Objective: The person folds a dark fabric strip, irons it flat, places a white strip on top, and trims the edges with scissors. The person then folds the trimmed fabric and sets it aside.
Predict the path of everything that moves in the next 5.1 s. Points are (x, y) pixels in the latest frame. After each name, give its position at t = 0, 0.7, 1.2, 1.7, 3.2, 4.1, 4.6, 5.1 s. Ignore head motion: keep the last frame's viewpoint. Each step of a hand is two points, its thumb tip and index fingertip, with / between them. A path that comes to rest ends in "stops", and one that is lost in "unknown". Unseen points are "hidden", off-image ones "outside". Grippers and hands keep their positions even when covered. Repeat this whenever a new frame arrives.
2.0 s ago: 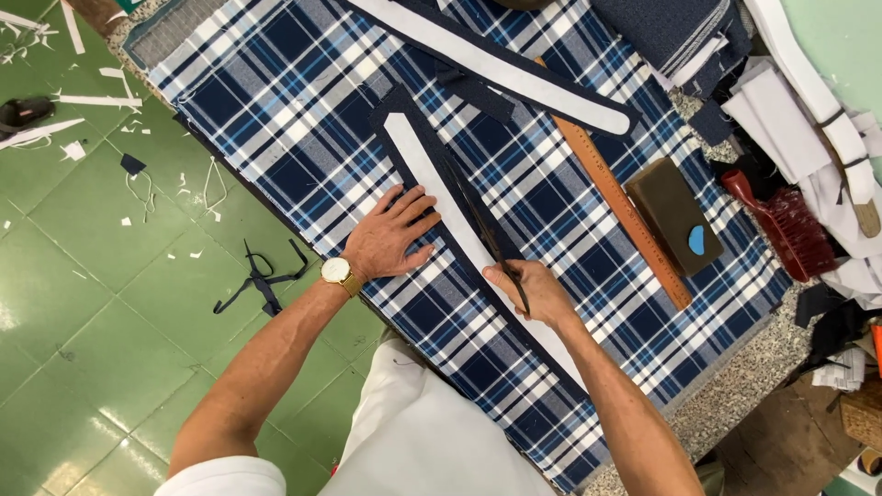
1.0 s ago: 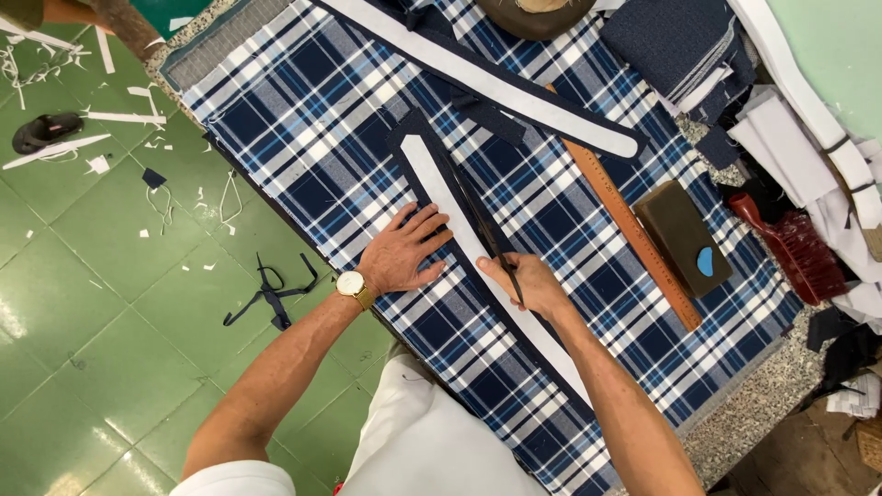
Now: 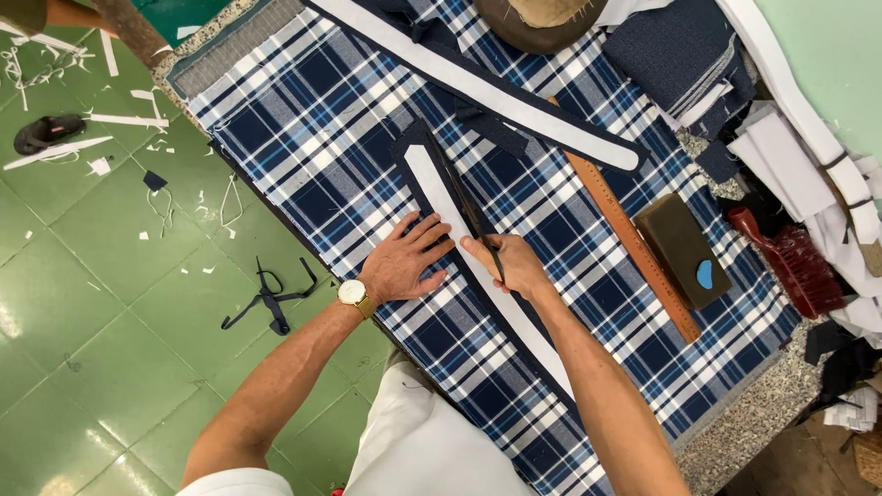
large dark tailor's scissors: (477, 226) (464, 202) (498, 219) (605, 449) outside (488, 449) (305, 219) (322, 148)
long navy fabric offcut: hidden hidden (514, 282) (522, 289) (548, 300) (230, 406) hidden hidden
left hand: (448, 273)/(455, 243) (448, 272)/(454, 243) (448, 271)/(453, 245) (487, 233)/(488, 214) (529, 252)/(528, 251) (238, 331)/(235, 335) (310, 116)/(314, 119) (348, 100)/(344, 108)
right hand: (462, 240)/(474, 259) (450, 217)/(465, 239) (494, 250)/(502, 264) (591, 485)/(570, 463) outside (470, 471)/(468, 431) (311, 267)/(296, 250) (301, 174)/(294, 179)

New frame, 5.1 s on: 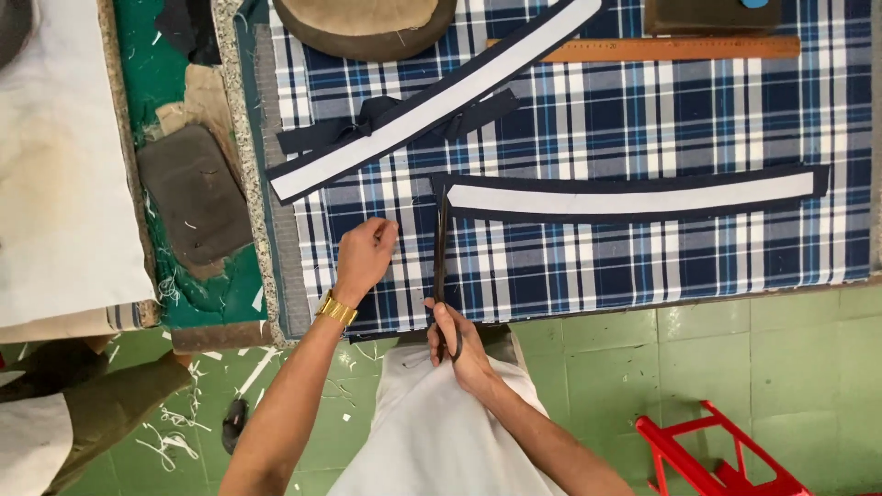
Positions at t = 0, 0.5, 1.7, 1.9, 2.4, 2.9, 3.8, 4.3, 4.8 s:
large dark tailor's scissors: (440, 276) (432, 254) (578, 329) (704, 333) (878, 208) (856, 66) (865, 69) stops
navy strip with round-ended white interfacing: (441, 105) (441, 105) (441, 105) (441, 105) (441, 105) (441, 105) (441, 110) (596, 170) (721, 238)
left hand: (394, 223)/(394, 229) (433, 175)/(430, 185) (357, 343)/(337, 350) (422, 311)/(413, 289) (631, 301)/(614, 274) (672, 304)/(645, 281) (504, 83)/(486, 59) (669, 167)/(653, 166) (606, 302)/(577, 302)
right hand: (438, 300)/(427, 304) (420, 276)/(411, 277) (564, 371)/(560, 347) (671, 362)/(676, 345) (853, 246)/(853, 240) (875, 117)/(880, 85) (789, 222)/(784, 209) (744, 177)/(679, 171) (850, 192)/(836, 184)

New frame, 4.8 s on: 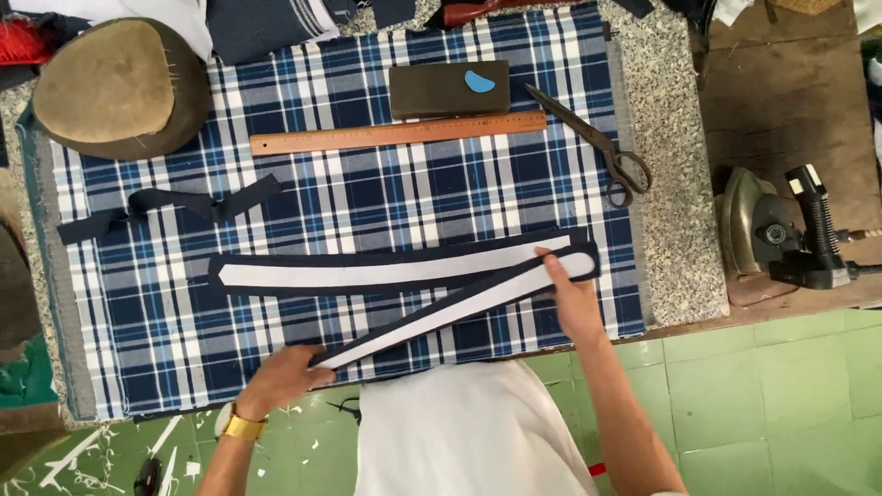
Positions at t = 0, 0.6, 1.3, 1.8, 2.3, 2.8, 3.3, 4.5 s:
large dark tailor's scissors: (598, 142) (598, 142) (598, 142) (598, 142) (598, 142) (600, 141) (583, 101) (583, 101)
navy strip with round-ended white interfacing: (455, 311) (407, 283) stops
plain navy fabric strip: (172, 201) (178, 200) (346, 265) (388, 262) stops
left hand: (341, 380)/(323, 379) (244, 234)/(223, 216) (449, 260)/(445, 239) (456, 297)/(445, 243) (429, 297)/(427, 247) (429, 305)/(425, 254) (422, 305)/(417, 248) (399, 293)/(396, 251)
right hand: (548, 268)/(539, 260) (614, 247)/(630, 236) (515, 307)/(512, 296) (732, 334)/(754, 320) (792, 271)/(854, 246) (626, 187)/(621, 173) (528, 137)/(548, 90) (615, 163)/(617, 147)

